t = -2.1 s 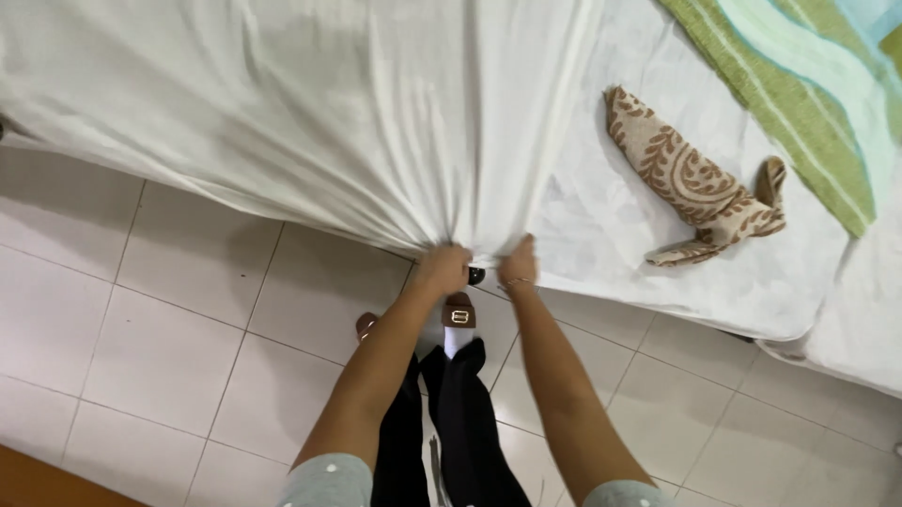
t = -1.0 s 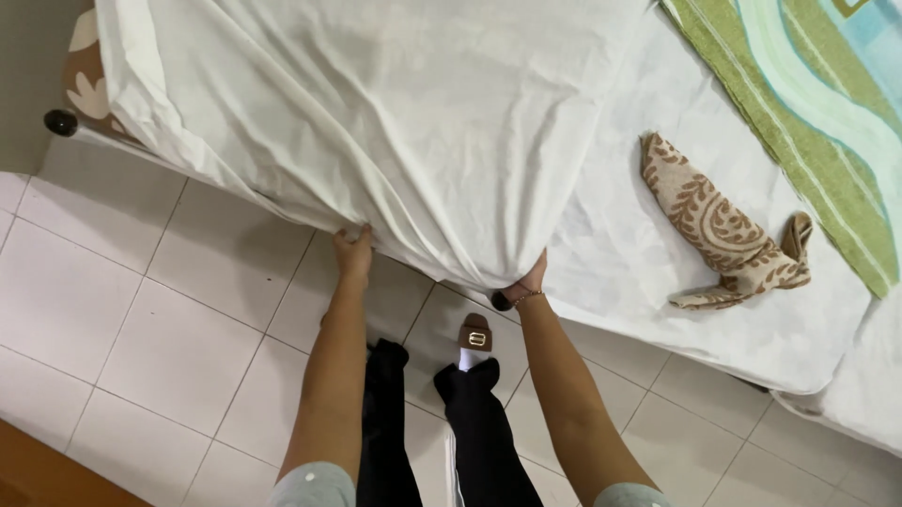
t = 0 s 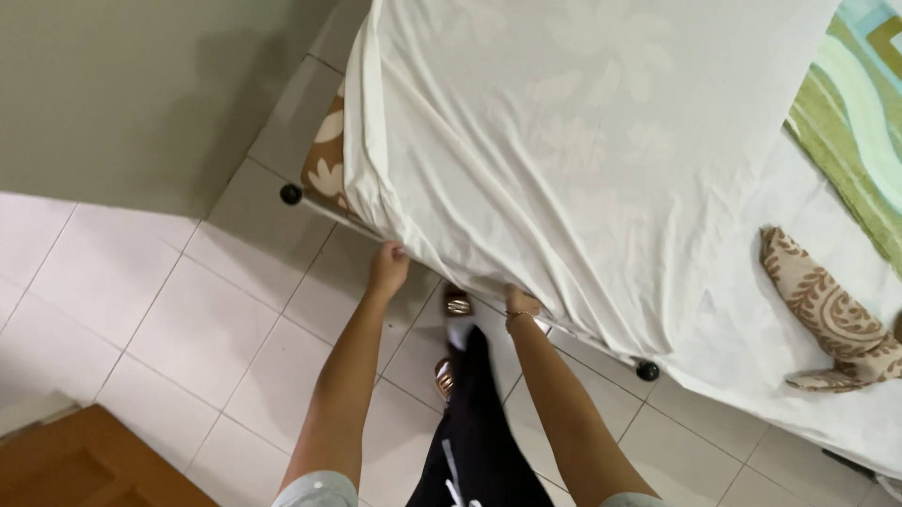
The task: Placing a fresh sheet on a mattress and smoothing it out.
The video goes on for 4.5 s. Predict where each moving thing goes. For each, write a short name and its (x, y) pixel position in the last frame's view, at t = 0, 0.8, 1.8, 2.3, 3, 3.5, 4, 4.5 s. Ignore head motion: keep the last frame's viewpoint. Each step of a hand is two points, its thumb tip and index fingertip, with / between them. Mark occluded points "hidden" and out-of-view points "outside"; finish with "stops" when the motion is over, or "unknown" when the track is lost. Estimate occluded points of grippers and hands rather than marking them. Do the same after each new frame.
white fitted sheet: (571, 155) (527, 137) (485, 142) (497, 158) (503, 173) (509, 163) (525, 127) (532, 110)
left hand: (407, 252)/(400, 244) (332, 200)/(324, 199) (300, 205)/(303, 192) (293, 157)/(311, 172) (345, 190)/(346, 163) (330, 212)/(335, 208) (356, 246)/(355, 236) (449, 234)/(451, 229)
right hand: (516, 278)/(540, 293) (344, 230)/(359, 224) (377, 202)/(387, 197) (367, 216)/(373, 217) (492, 262)/(509, 246) (478, 289)/(475, 287) (517, 320)/(521, 321) (603, 285)/(604, 289)

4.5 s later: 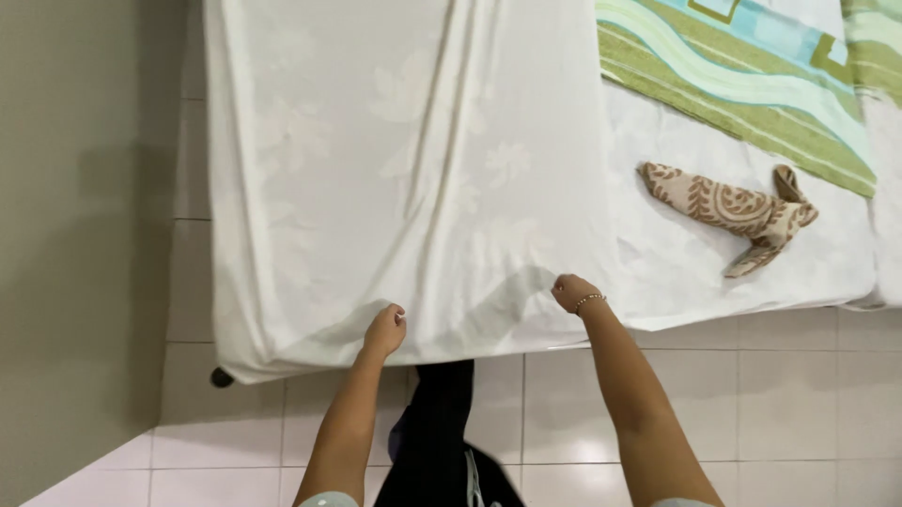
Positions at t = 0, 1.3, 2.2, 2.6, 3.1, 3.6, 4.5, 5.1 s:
white fitted sheet: (411, 176) (408, 197) (411, 208) (360, 43) stops
left hand: (401, 318)/(400, 312) (560, 333)/(560, 332) (567, 351)/(566, 342) (560, 320)/(559, 314) (571, 361)/(579, 353) (550, 407)/(558, 399) (594, 364)/(603, 361) (552, 382)/(560, 375)
right hand: (554, 290)/(557, 290) (637, 279)/(637, 285) (607, 325)/(605, 328) (608, 293)/(600, 284) (686, 342)/(662, 325) (730, 393)/(703, 371) (777, 358)/(752, 346) (765, 375)/(738, 365)

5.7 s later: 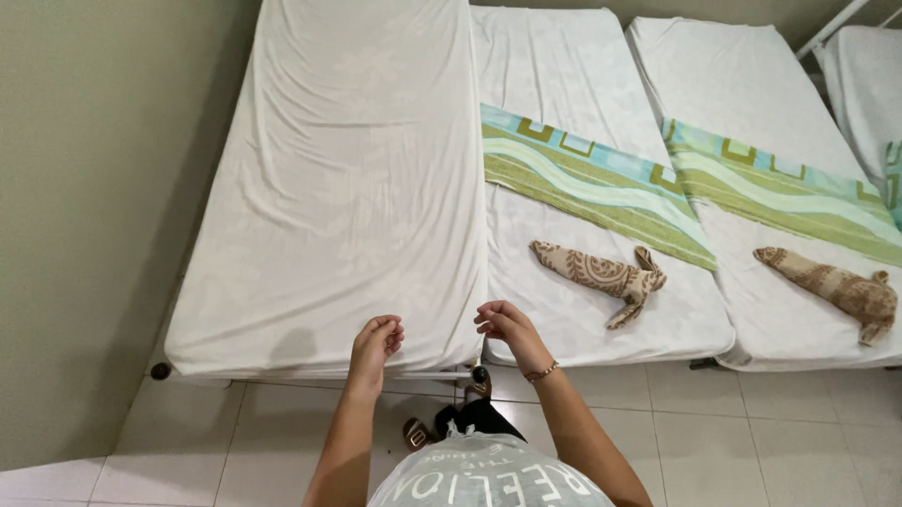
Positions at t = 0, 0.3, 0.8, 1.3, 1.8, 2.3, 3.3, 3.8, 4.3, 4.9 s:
left hand: (389, 323)/(398, 321) (378, 334)/(387, 333) (398, 325)/(407, 324) (410, 307)/(419, 308) (367, 342)/(377, 339) (263, 391)/(274, 384) outside outside outside outside
right hand: (490, 311)/(480, 311) (475, 318)/(465, 320) (514, 311)/(503, 311) (539, 309)/(529, 307) (490, 307)/(481, 309) (370, 300)/(365, 308) outside outside outside outside

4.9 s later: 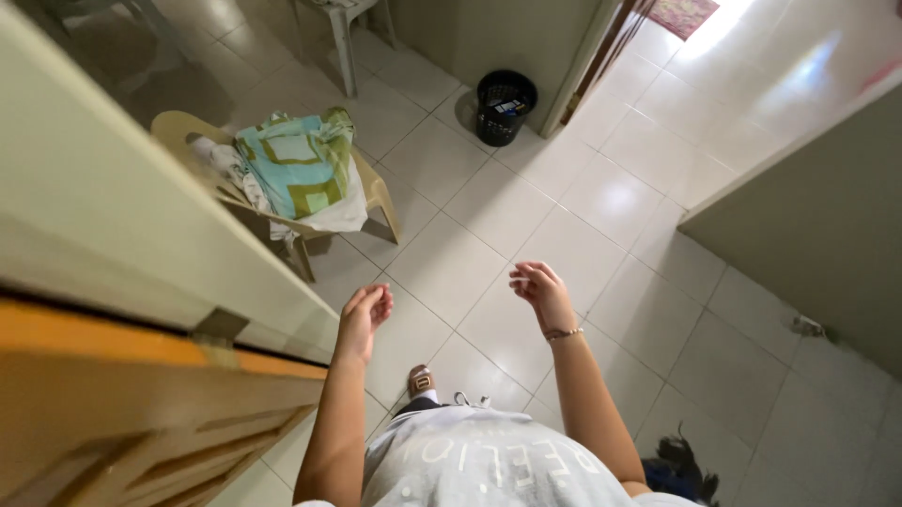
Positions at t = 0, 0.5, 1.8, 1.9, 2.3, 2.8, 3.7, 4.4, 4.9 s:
green and blue patterned cloth: (296, 162) (296, 162) (296, 162) (290, 147) (288, 156) (240, 107) (342, 160) (476, 332) outside
left hand: (375, 291)/(383, 288) (360, 199)/(366, 197) (291, 203)/(285, 202) (281, 197)/(270, 204) (296, 207)/(283, 215) (276, 152)/(285, 163) (362, 222)/(329, 249) (487, 408)/(469, 420) outside
right hand: (529, 269)/(518, 269) (487, 164)/(477, 166) (314, 119)/(314, 128) (316, 126)/(317, 134) (329, 127)/(329, 134) (294, 130)/(310, 131) (315, 238)/(290, 263) (425, 363)/(416, 392) outside

